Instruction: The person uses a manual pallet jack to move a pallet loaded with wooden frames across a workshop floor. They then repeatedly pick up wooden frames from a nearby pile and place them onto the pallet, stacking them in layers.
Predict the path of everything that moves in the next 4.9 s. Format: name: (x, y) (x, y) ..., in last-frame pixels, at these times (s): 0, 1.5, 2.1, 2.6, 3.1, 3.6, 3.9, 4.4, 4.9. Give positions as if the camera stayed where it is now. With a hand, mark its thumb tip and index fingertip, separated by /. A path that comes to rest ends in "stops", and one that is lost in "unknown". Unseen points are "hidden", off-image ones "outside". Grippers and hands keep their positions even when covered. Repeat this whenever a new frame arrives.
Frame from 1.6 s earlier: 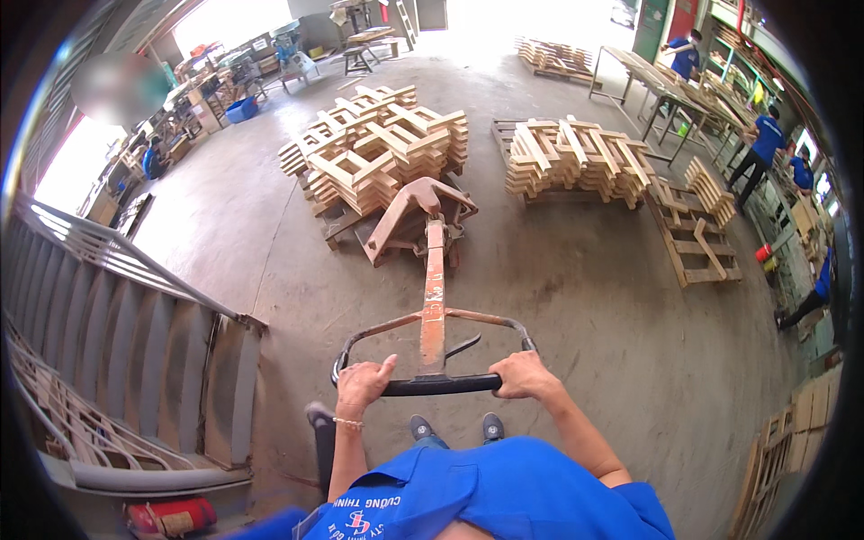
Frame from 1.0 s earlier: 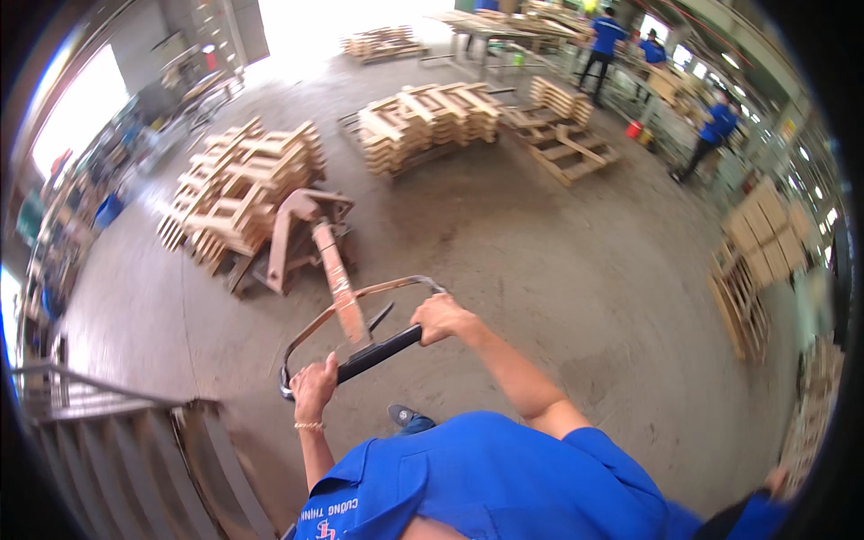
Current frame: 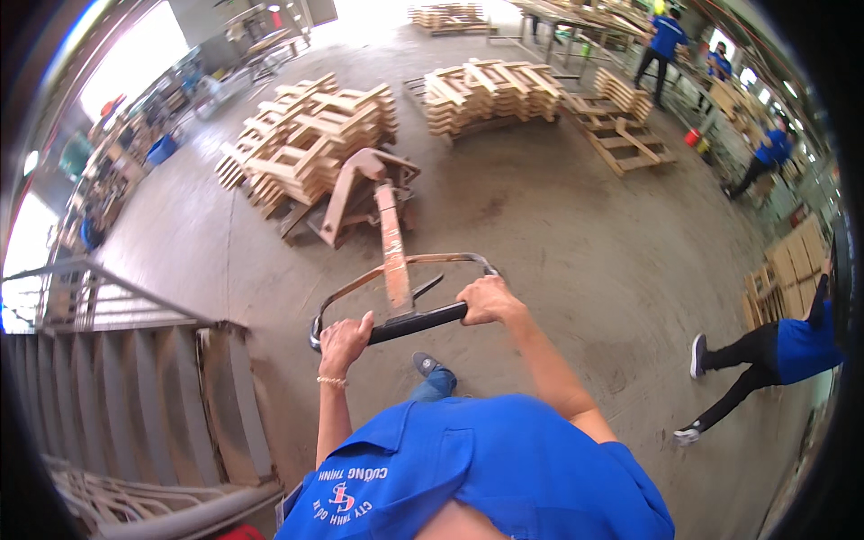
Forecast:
orange manual pallet jack: (386, 205) (380, 209) (387, 223) (387, 230) (398, 249) (411, 258) (432, 273) (483, 289) (535, 313)
pallet loaded with wooden frames: (308, 143) (316, 144) (311, 155) (312, 153) (319, 164) (333, 162) (358, 168) (437, 158) (505, 177)
left hand: (370, 315)/(358, 340) (323, 306)/(322, 307) (348, 326)/(341, 341) (355, 344)/(347, 362) (400, 352)/(390, 368) (435, 365)/(426, 385) (465, 378)/(452, 393) (525, 406)/(512, 424) (576, 418)/(561, 437)
right hand: (473, 318)/(471, 312) (434, 304)/(431, 298) (454, 332)/(452, 324) (463, 347)/(459, 339) (507, 332)/(504, 325) (543, 331)/(537, 323) (560, 330)/(555, 322) (599, 335)/(592, 329) (631, 338)/(624, 332)

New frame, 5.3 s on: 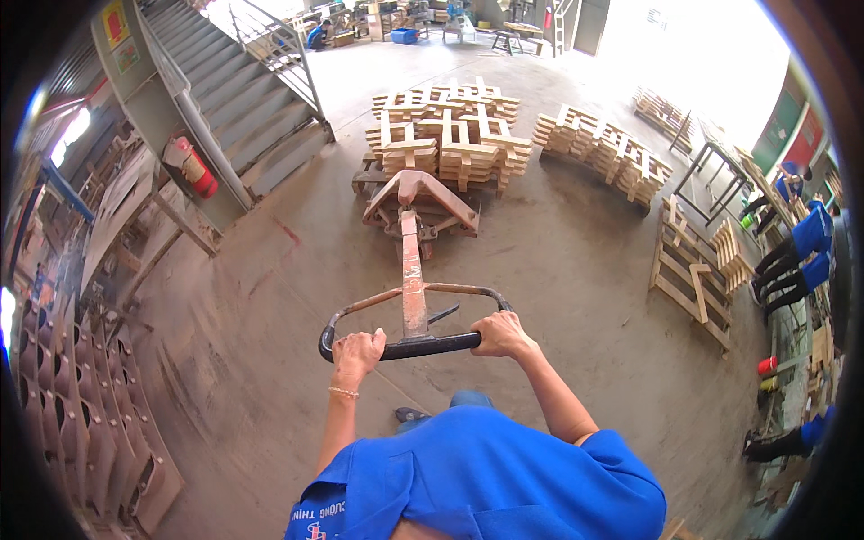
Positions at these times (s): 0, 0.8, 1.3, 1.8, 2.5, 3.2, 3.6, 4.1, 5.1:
orange manual pallet jack: (409, 227) (432, 260) (450, 284) (483, 323) (538, 356) (528, 421) (528, 418) (562, 431) (666, 440)
pallet loaded with wooden frames: (447, 135) (482, 156) (511, 168) (537, 192) (581, 220) (578, 276) (577, 282) (609, 299) (412, 197)
left hand: (379, 330)/(368, 346) (407, 384)/(394, 400) (407, 410)/(389, 427) (451, 464)/(435, 481) (561, 485)/(547, 498) (551, 531)/outside (557, 525)/(544, 536) (584, 527)/(570, 537) unknown
right hand: (480, 349)/(482, 343) (514, 376)/(514, 369) (516, 389)/(513, 381) (555, 420)/(553, 413) (627, 426)/(624, 420) (619, 467)/(621, 460) (626, 463)/(626, 456) (649, 459)/(650, 452) (660, 413)/(695, 389)

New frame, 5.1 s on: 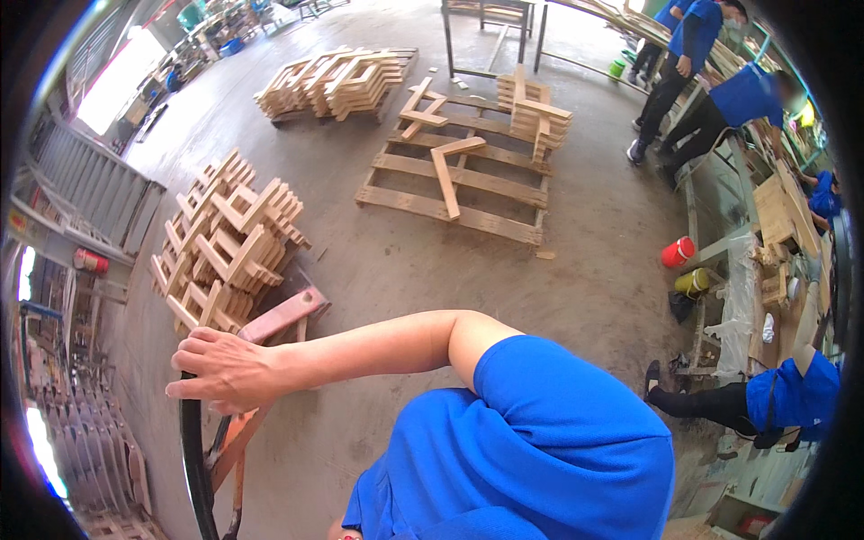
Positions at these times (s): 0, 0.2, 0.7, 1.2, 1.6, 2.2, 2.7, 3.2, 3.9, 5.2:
orange manual pallet jack: (254, 416) (282, 373) stops
L-shaped wooden frame: (520, 103) (520, 103) (520, 103) (520, 103) (520, 103) (514, 104) (525, 97) (517, 124) (527, 245) (335, 322)
L-shaped wooden frame: hidden hidden (542, 101) (542, 101) (542, 101) (542, 101) (542, 101) (541, 105) (570, 110) (442, 132)
left hand: outside outside/(473, 524) (549, 252)/(558, 247) (421, 212)/(417, 221) (428, 182)/(428, 195) (530, 171)/(530, 181) (519, 113)/(508, 94) (541, 136)/(515, 131) (566, 242)/(549, 269) (372, 295)/(365, 324)
right hand: (221, 400)/(189, 388) (354, 319)/(329, 295) (554, 253)/(549, 246) (547, 210)/(545, 212) (583, 210)/(583, 214) (530, 115)/(531, 101) (559, 106)/(549, 105) (540, 99)/(542, 102) (555, 104)/(556, 107) (416, 117)/(418, 124)

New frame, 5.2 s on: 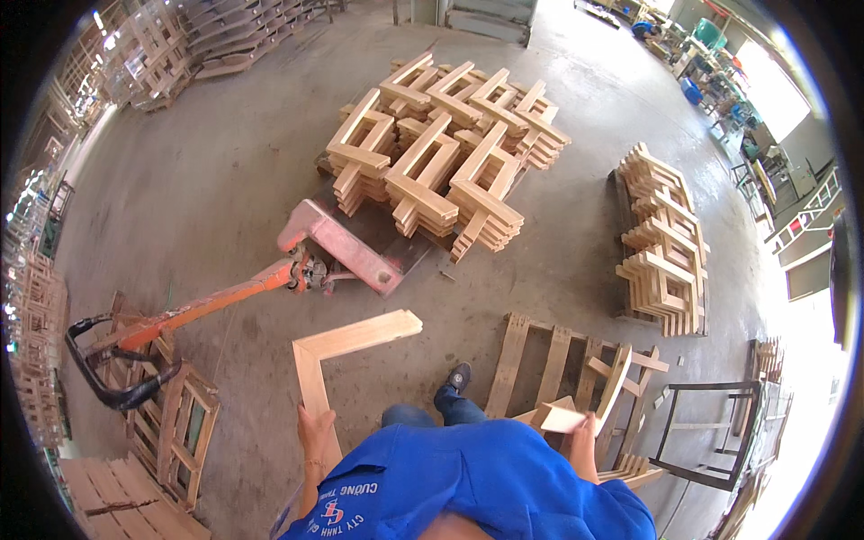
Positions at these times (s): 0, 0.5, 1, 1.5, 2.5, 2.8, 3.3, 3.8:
L-shaped wooden frame: (311, 371) (291, 295) (291, 248) (316, 217) (346, 193) (349, 183) (366, 167) (374, 149)
L-shaped wooden frame: (583, 424) (566, 312) (553, 259) (529, 192) (506, 168) (508, 169) (506, 169) (505, 160)
left hand: (336, 416)/(312, 403) (313, 334)/(287, 326) (304, 286)/(282, 283) (328, 263)/(304, 260) (357, 228)/(332, 224) (359, 214)/(337, 211) (368, 195)/(353, 189) (386, 170)/(370, 170)
right hand: (598, 403)/(591, 402) (558, 286)/(557, 296) (535, 240)/(543, 251) (513, 187)/(528, 195) (489, 173)/(507, 175) (493, 175)/(509, 177) (492, 171)/(514, 181) (486, 170)/(496, 166)

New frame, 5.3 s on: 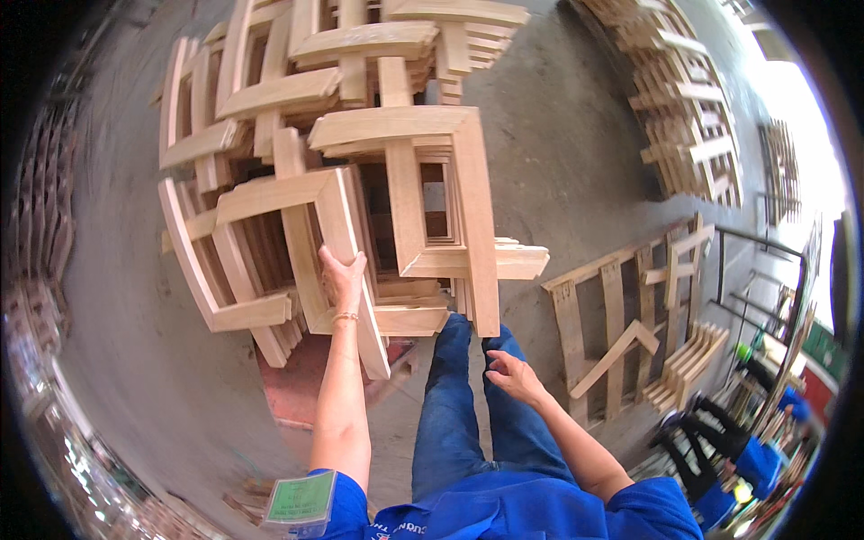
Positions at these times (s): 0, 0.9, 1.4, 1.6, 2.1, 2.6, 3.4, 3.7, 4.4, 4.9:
L-shaped wooden frame: (337, 223) (352, 194) stops
L-shaped wooden frame: hidden (696, 361) (696, 361) (696, 361) (696, 361) (691, 373) (652, 379) (630, 398) (543, 446) (417, 436)
L-shaped wooden frame: hidden (697, 371) (697, 371) (697, 371) (697, 371) (697, 371) (695, 382) (701, 380) (681, 316) (667, 281)
left hand: (362, 251)/(327, 244) (487, 344)/(465, 321) (552, 400)/(541, 387) (593, 363)/(585, 351) (659, 362)/(660, 355) (691, 368)/(703, 369) (638, 405)/(641, 386) (614, 426)/(610, 412) (539, 471)/(519, 468) (444, 454)/(407, 464)
right hand: (490, 375)/(492, 353) (578, 415)/(576, 407) (585, 442)/(581, 439) (603, 434)/(600, 432) (679, 378)/(684, 385) (685, 380)/(687, 378) (683, 386)/(680, 390) (678, 396)/(673, 397) (669, 354)/(664, 350) (653, 327)/(652, 320)

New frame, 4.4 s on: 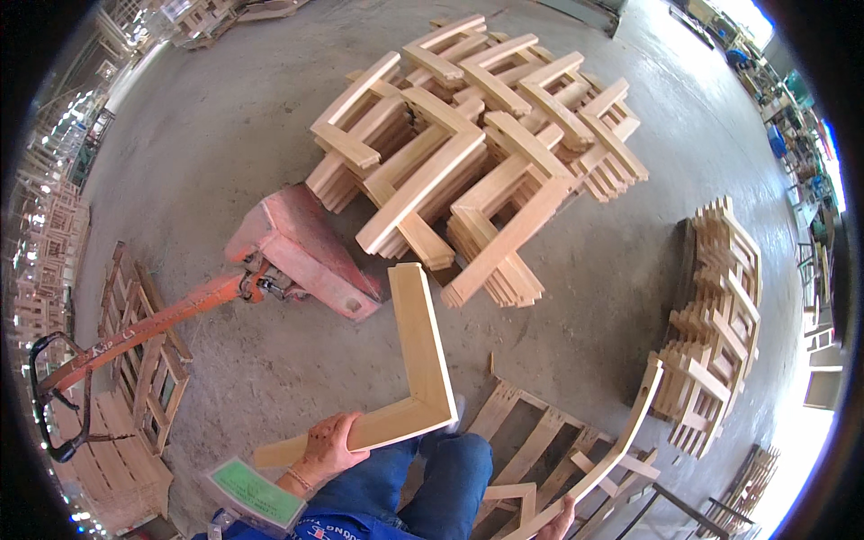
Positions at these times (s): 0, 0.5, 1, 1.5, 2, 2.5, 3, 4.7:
L-shaped wooden frame: (402, 420) (349, 268) (351, 119) (365, 109) (367, 116) (366, 114) (358, 113) (366, 109)
L-shaped wooden frame: (601, 470) (614, 408) (631, 352) (613, 265) (556, 244) (528, 235) (528, 240) (462, 208)
left hand: (368, 450)/(361, 416) (338, 311)/(309, 282) (344, 147)/(325, 130) (363, 125)/(347, 114) (356, 136)/(346, 127) (351, 138)/(342, 123) (346, 136)/(336, 114) (389, 186)/(405, 143)
right hand: (567, 495)/(560, 495) (577, 435)/(578, 438) (587, 393)/(593, 398) (557, 313)/(571, 324) (502, 298)/(529, 298) (483, 283)/(502, 286) (484, 280)/(500, 287) (458, 269)/(488, 261)

